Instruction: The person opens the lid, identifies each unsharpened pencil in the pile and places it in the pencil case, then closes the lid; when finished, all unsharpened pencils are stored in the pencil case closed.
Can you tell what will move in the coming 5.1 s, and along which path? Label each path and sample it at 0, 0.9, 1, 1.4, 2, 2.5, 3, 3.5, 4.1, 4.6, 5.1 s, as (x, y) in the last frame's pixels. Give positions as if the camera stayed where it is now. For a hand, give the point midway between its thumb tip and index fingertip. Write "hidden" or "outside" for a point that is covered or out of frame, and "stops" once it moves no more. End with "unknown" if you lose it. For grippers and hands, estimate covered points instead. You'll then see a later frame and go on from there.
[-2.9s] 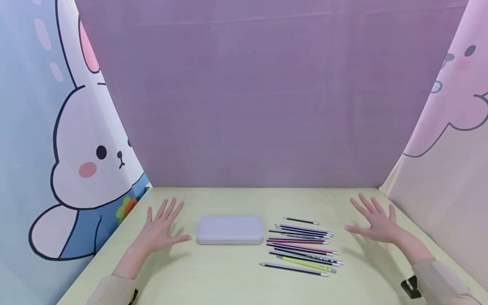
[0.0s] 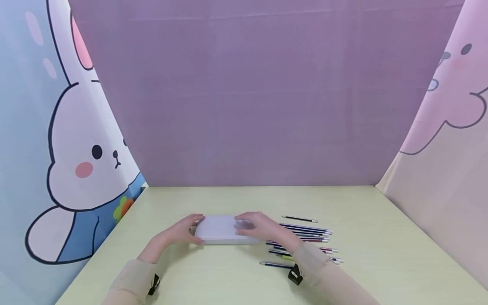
left hand: (201, 230) (201, 220) (201, 220) (200, 219) (200, 221) (200, 222) (196, 224) (199, 233) stops
right hand: (234, 226) (232, 224) (232, 224) (230, 226) (233, 225) (232, 218) (241, 205) (249, 202) (252, 201) (254, 197) (256, 196)

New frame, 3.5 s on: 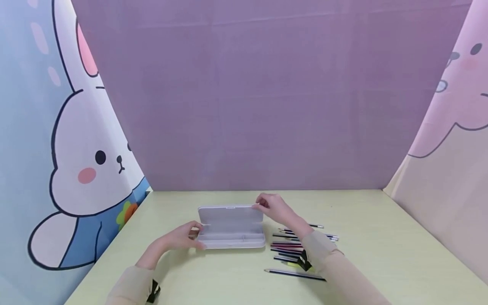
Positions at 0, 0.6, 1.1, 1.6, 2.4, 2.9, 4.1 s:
right hand: (253, 207) (256, 206) (258, 201) (260, 200) (259, 208) (260, 208) (291, 216)

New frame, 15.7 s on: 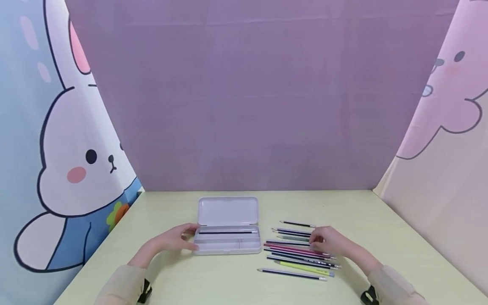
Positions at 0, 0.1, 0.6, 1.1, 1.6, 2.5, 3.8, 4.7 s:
dark unsharpened pencil: (297, 244) (297, 243) (288, 235) (279, 227) (266, 226) (244, 224) (226, 237) (224, 236)
right hand: (309, 246) (309, 245) (300, 237) (291, 230) (279, 227) (257, 224) (238, 236) (235, 238)

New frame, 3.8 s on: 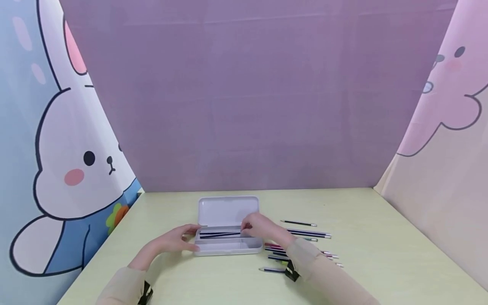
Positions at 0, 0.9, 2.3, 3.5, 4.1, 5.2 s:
right hand: (241, 233) (238, 236) (247, 223) (282, 227) (300, 232) (310, 245)

